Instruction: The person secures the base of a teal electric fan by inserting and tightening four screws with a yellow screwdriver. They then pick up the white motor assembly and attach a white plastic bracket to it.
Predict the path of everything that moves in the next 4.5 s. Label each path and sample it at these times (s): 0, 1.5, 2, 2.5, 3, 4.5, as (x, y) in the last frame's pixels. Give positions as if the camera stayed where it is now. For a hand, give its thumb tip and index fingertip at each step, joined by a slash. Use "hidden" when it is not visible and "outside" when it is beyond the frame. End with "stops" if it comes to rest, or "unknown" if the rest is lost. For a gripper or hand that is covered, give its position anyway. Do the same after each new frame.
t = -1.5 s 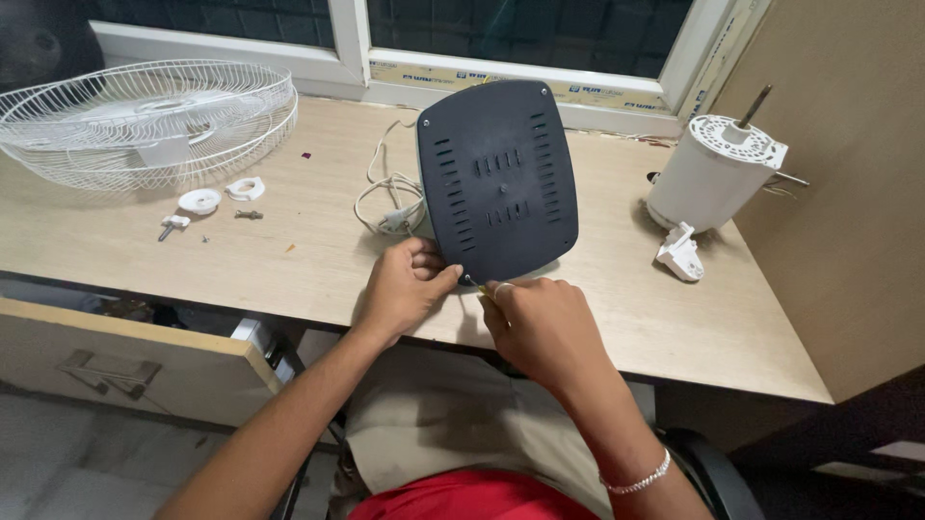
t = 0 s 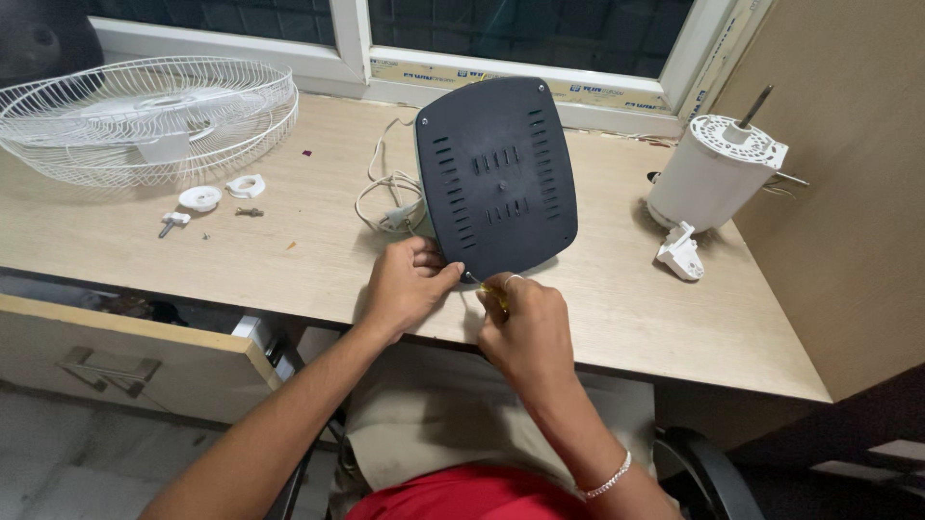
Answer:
teal fan base with black bottom plate: (497, 182) (495, 182) (500, 185) (497, 192) (506, 201) (519, 201)
yellow screwdriver: (494, 298) (612, 278) (616, 285) stops
left hand: (461, 267)/(456, 256) (436, 246)/(407, 211) (445, 244)/(413, 212) (451, 252)/(406, 201) (436, 242)/(411, 216) (447, 260)/(425, 223)
right hand: (486, 298)/(488, 284) (584, 287)/(601, 275) (534, 269)/(564, 227) (502, 291)/(515, 260) (490, 303)/(492, 286) (489, 305)/(488, 291)

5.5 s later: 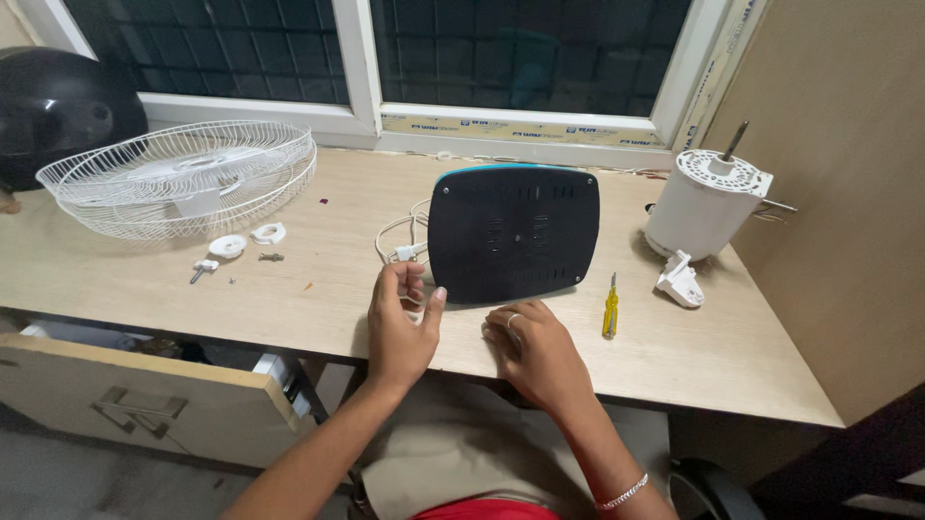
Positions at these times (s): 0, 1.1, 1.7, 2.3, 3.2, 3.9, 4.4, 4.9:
teal fan base with black bottom plate: (513, 234) (513, 234) (513, 234) (513, 234) (513, 233) (517, 234) (523, 237) (533, 236)
small silver screw: (231, 280) hidden hidden (504, 308) hidden hidden hidden hidden
left hand: (443, 294)/(422, 273) (234, 280)/(231, 273) (349, 257)/(348, 253) (502, 296)/(491, 291) (455, 276)/(422, 259) (456, 301)/(434, 260) (460, 308)/(442, 262) (465, 313)/(452, 267)
right hand: (489, 333)/(489, 322) (489, 333)/(488, 324) (489, 332)/(488, 322) (501, 320)/(507, 306) (489, 298)/(497, 294) (470, 322)/(475, 313) (487, 305)/(481, 294) (485, 309)/(477, 297)

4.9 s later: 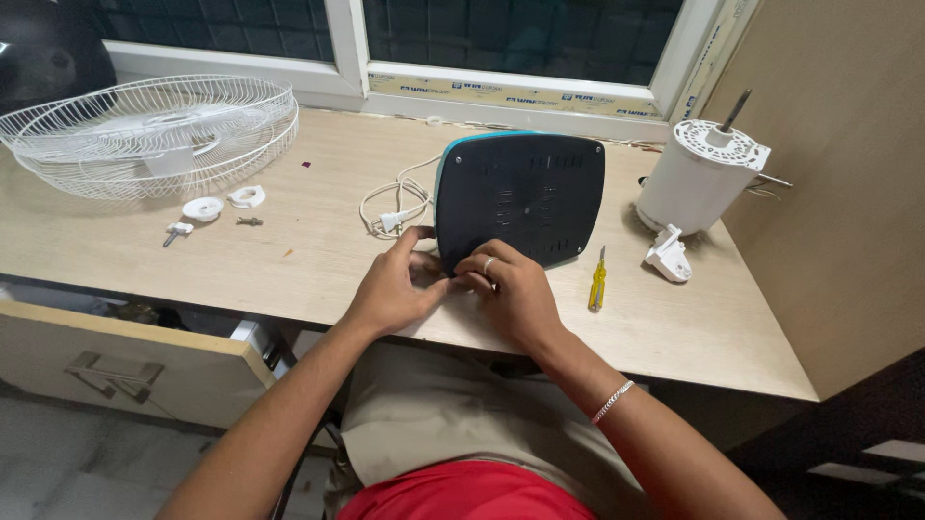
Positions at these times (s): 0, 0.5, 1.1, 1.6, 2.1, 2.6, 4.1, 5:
yellow screwdriver: (597, 283) (597, 283) (597, 283) (597, 283) (594, 279) (591, 276) (500, 310) (501, 296)
left hand: (447, 284)/(435, 237) (449, 284)/(437, 237) (453, 273)/(439, 240) (447, 266)/(438, 242) (468, 286)/(417, 212) (466, 289)/(466, 273) stops
right hand: (467, 280)/(459, 268) (464, 279)/(461, 272) (466, 281)/(467, 274) (458, 277)/(471, 275) (511, 239)/(541, 247) (584, 285)/(600, 273) (486, 321)/(496, 298) (494, 310)/(506, 294)

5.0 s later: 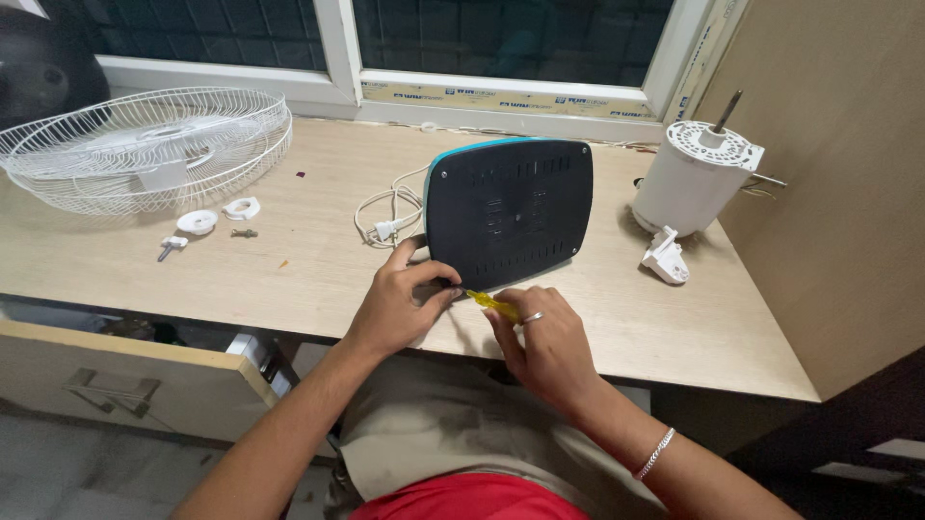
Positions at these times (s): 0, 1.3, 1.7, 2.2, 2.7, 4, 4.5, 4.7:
right hand: (489, 318)/(501, 302) (492, 322)/(501, 311) (483, 322)/(499, 308) (489, 314)/(504, 305) (489, 318)/(500, 309) (486, 314)/(497, 302) (481, 327)/(493, 321) (478, 322)/(493, 318)

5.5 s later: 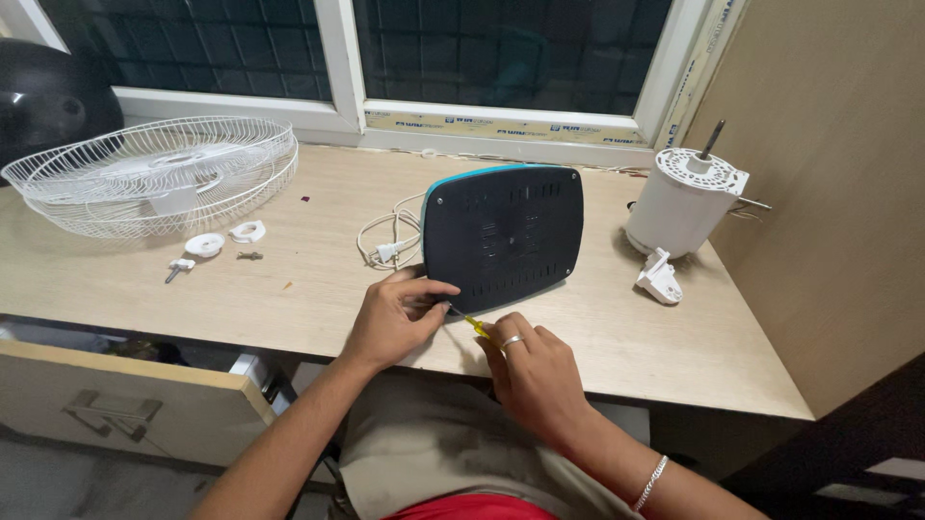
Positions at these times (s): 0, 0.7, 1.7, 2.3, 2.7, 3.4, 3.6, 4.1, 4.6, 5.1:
teal fan base with black bottom plate: (503, 237) (500, 237) (500, 238) (501, 238) (501, 239) (513, 242) (518, 237) (534, 244) (515, 239) (513, 240)
yellow screwdriver: (481, 331) (475, 328) (610, 274) (602, 285) (605, 283) stops
left hand: (445, 307)/(455, 292) (443, 309)/(455, 285) (431, 308)/(431, 306) (448, 294)/(417, 259) (450, 298)/(423, 251) (470, 317)/(446, 258) (482, 323)/(468, 260) (478, 339)/(493, 281) (464, 326)/(476, 283) (466, 323)/(461, 281)
right hand: (483, 346)/(492, 337) (473, 345)/(485, 342) (608, 285)/(613, 273) (584, 299)/(601, 293) (581, 298)/(596, 281) (564, 281)/(565, 248) (612, 262)/(557, 250) (609, 257)/(562, 248) (589, 266)/(574, 260) (572, 279)/(565, 277)

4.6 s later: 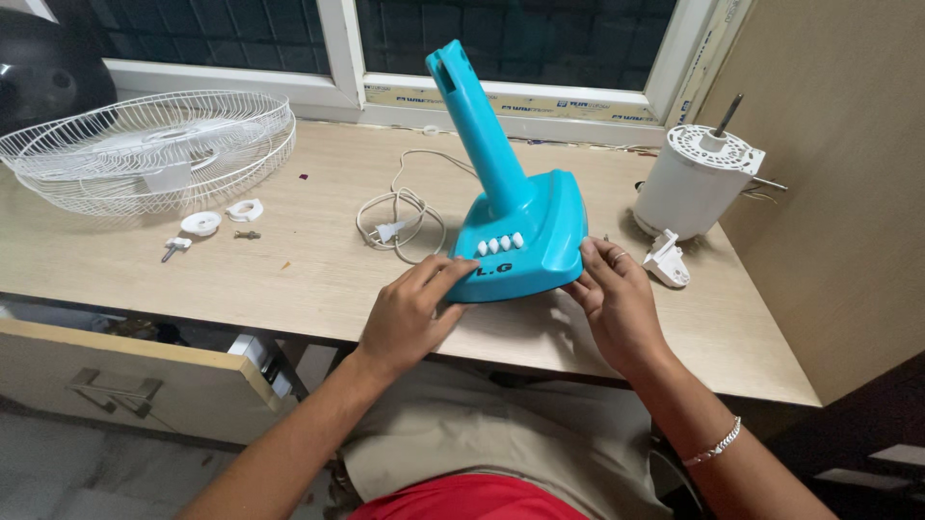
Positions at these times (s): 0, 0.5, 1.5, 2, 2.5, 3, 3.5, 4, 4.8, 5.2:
teal fan base with black bottom plate: (516, 217) (514, 219) (510, 221) (495, 229) (483, 224) (474, 216) stops
white power cord with plug: (399, 224) (399, 224) (326, 170) (336, 171) stops
white fan motor assembly: (694, 182) (694, 182) (694, 182) (694, 182) (694, 182) (689, 182) (698, 181) (665, 161) (597, 178) (595, 180)
left hand: (463, 307)/(475, 263) (465, 304)/(459, 261) (363, 194)/(332, 165) (511, 183)/(485, 168) (518, 178)/(486, 155) (486, 187)/(478, 152) (502, 194)/(481, 159) (500, 194)/(478, 160) (500, 195)/(478, 161) (507, 201)/(480, 159)
right hand: (592, 245)/(577, 239) (574, 259)/(567, 257) (559, 270)/(564, 263) (532, 292)/(554, 275) (563, 283)/(575, 253) (677, 198)/(779, 172) (650, 195)/(754, 167) (617, 181)/(705, 136) (554, 184)/(633, 157) (552, 188)/(632, 163)

